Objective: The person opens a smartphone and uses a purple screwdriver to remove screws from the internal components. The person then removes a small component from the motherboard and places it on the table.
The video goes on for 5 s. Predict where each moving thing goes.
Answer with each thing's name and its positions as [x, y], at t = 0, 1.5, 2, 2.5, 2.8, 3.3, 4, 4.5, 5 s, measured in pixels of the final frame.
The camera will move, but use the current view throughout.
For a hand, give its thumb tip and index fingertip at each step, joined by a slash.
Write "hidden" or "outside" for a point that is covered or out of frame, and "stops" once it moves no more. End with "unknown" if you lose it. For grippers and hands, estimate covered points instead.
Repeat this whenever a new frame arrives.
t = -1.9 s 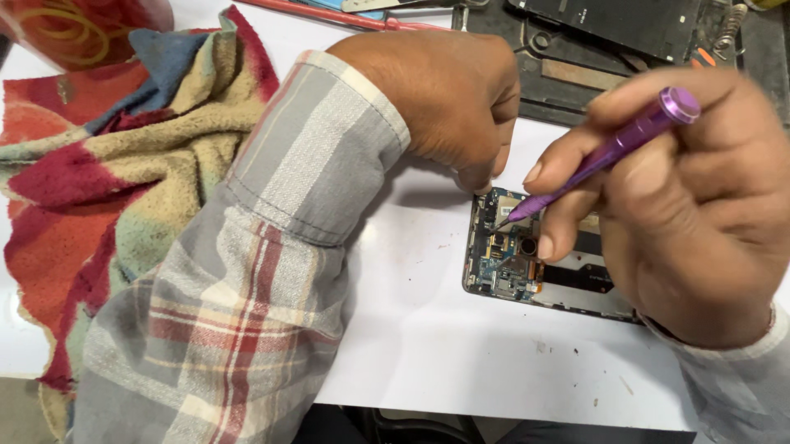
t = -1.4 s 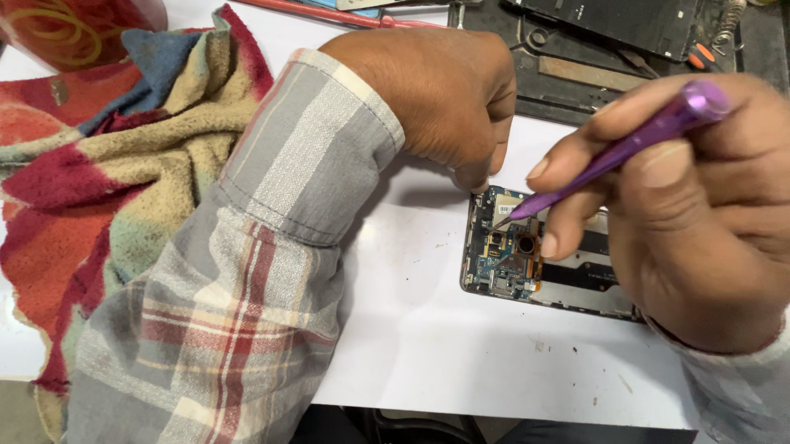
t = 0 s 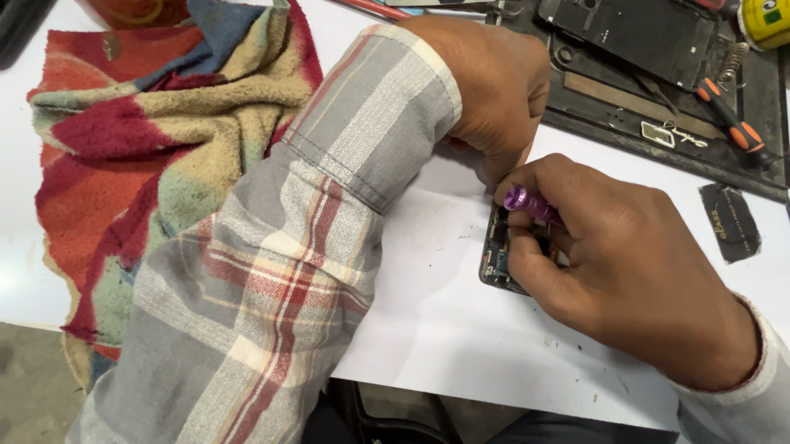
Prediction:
purple screwdriver: [537, 207] [518, 220] [529, 212] [507, 232] [501, 237] [567, 198] [659, 126] [720, 114] [782, 78]
right hand: [518, 241]/[518, 208] [519, 243]/[519, 205] [520, 233]/[523, 199] [515, 251]/[513, 212] [513, 256]/[513, 211] [554, 226]/[552, 186] [610, 141]/[621, 117] [651, 95]/[685, 94] [746, 79]/[735, 101]

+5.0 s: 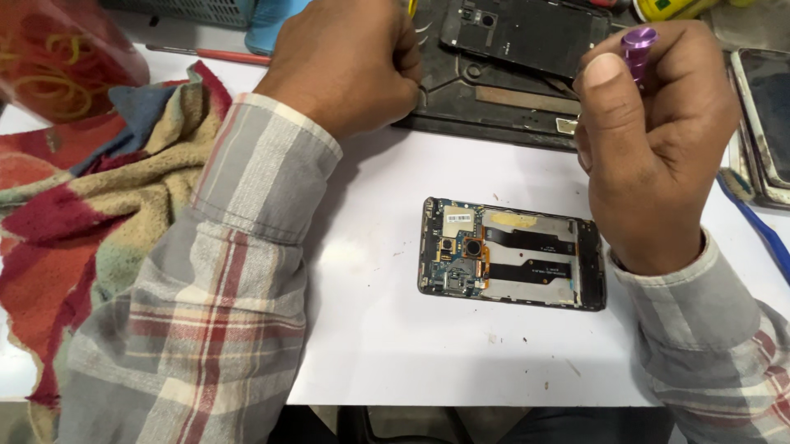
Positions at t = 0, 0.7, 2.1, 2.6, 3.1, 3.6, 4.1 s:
purple screwdriver: [636, 59] [586, 127] [540, 147] [534, 144] [527, 141] [525, 137] [531, 145]
left hand: [392, 85]/[400, 83] [438, 170]/[427, 167] [423, 212]/[426, 176] [419, 211]/[427, 173] [427, 214]/[429, 174] [487, 199]/[473, 174] [495, 198]/[486, 181]
right hand: [605, 65]/[608, 84] [622, 91]/[606, 102] [539, 135]/[557, 121] [547, 139]/[527, 114] [562, 126]/[534, 121] [557, 121]/[535, 109] [561, 116]/[563, 94]

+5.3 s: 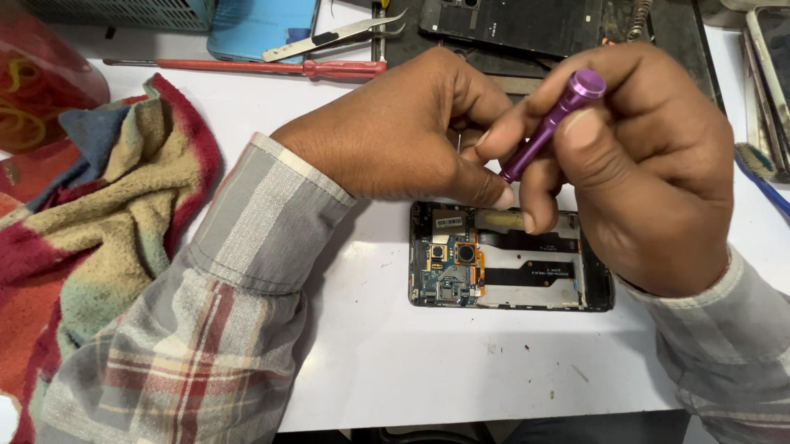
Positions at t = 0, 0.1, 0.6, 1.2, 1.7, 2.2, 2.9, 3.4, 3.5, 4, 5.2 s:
purple screwdriver: [532, 147] [529, 146] [529, 147] [528, 145] [525, 144] [536, 142] [532, 145] [532, 148] [531, 148] [527, 144] [573, 119]
left hand: [500, 206]/[493, 186] [497, 207]/[499, 184] [499, 208]/[497, 186] [500, 208]/[492, 186] [498, 207]/[509, 181] [468, 202]/[479, 181] [479, 204]/[460, 185] [481, 204]/[484, 186] [481, 202]/[476, 185] [489, 203]/[477, 187] [450, 197]/[445, 188]
right hand: [580, 115]/[550, 100] [584, 112]/[543, 97] [583, 111]/[540, 97] [572, 122]/[538, 92] [571, 122]/[536, 94] [580, 112]/[566, 93] [569, 116]/[559, 93] [565, 120]/[562, 99] [568, 118]/[554, 96] [570, 113]/[549, 97] [591, 97]/[574, 77]

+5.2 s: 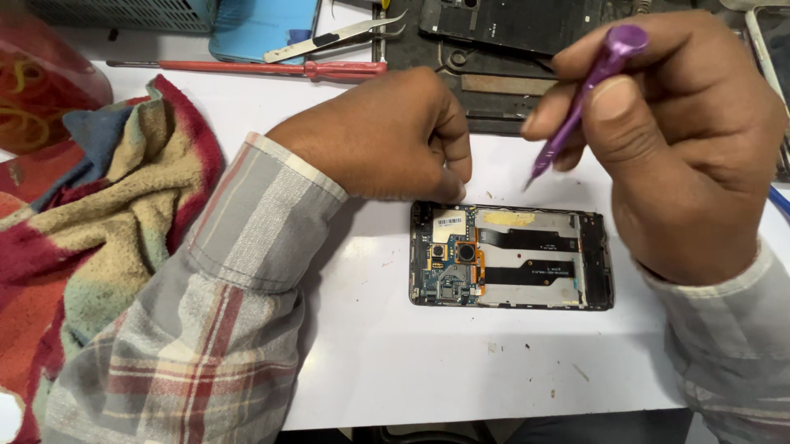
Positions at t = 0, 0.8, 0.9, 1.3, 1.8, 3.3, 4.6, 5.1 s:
purple screwdriver: [574, 117] [496, 180] [495, 181] [492, 188] [492, 195] [560, 123] [494, 162] [495, 144]
left hand: [451, 195]/[446, 187] [440, 200]/[424, 188] [442, 201]/[423, 188] [442, 199]/[421, 188] [439, 197]/[418, 184] [424, 179]/[409, 184] [408, 195]/[409, 182] [414, 215]/[414, 192]
right hand: [592, 94]/[574, 75] [494, 213]/[481, 181] [492, 213]/[480, 180] [491, 215]/[478, 180] [491, 218]/[482, 180] [586, 98]/[551, 113] [497, 153]/[488, 123] [481, 149]/[511, 118]

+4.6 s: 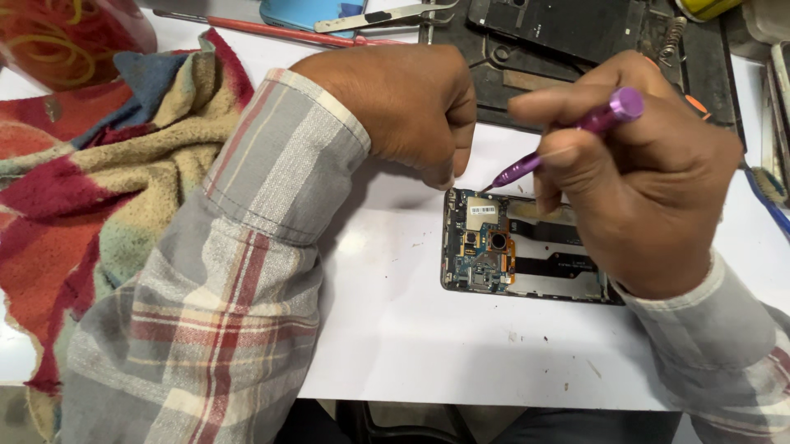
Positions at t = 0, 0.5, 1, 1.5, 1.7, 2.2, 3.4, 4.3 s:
purple screwdriver: [543, 157] [543, 141] [544, 126] [548, 127] [551, 136] [551, 128] stops
left hand: [439, 185]/[440, 172] [445, 204]/[446, 182] [489, 190]/[490, 167] [505, 185]/[513, 161] [505, 190]/[509, 165] [509, 189]/[516, 162] [511, 191]/[528, 165] [510, 191]/[523, 163]
right hand: [552, 147]/[538, 119] [529, 143]/[561, 117] [552, 124]/[536, 94] [584, 104]/[553, 97] [574, 121]/[584, 86] [593, 106]/[575, 68] [611, 100]/[588, 85] [589, 110]/[591, 76]

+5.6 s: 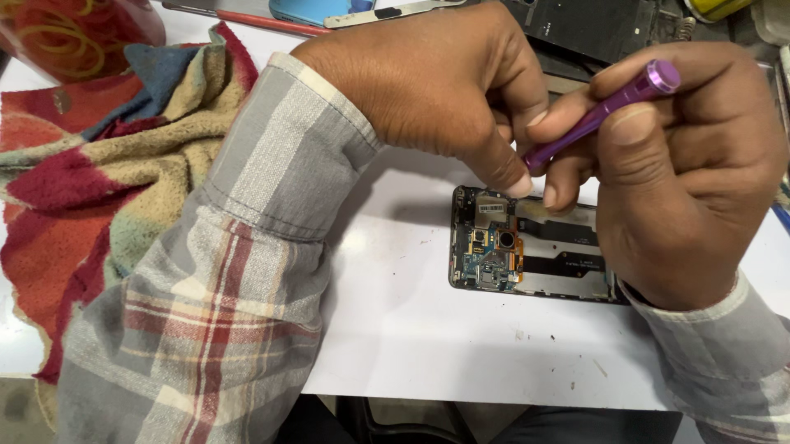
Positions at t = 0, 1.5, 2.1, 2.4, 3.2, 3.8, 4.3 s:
purple screwdriver: [578, 132] [561, 144] [565, 147] [554, 161] [558, 140] [571, 132] [567, 125]
opened smartphone with exposed motherboard: [546, 245] [546, 245] [550, 229] [549, 222] [564, 221] stops
left hand: [513, 196]/[511, 171] [502, 199]/[503, 182] [511, 206]/[512, 184] [467, 208]/[470, 179] [474, 189]/[487, 156] [532, 192]/[539, 166] [526, 186]/[507, 166]
right hand: [634, 110]/[622, 83] [597, 128]/[603, 112] [570, 142]/[606, 99] [574, 144]/[618, 128] [593, 130]/[580, 100] [610, 111]/[630, 76] [607, 110]/[592, 89]

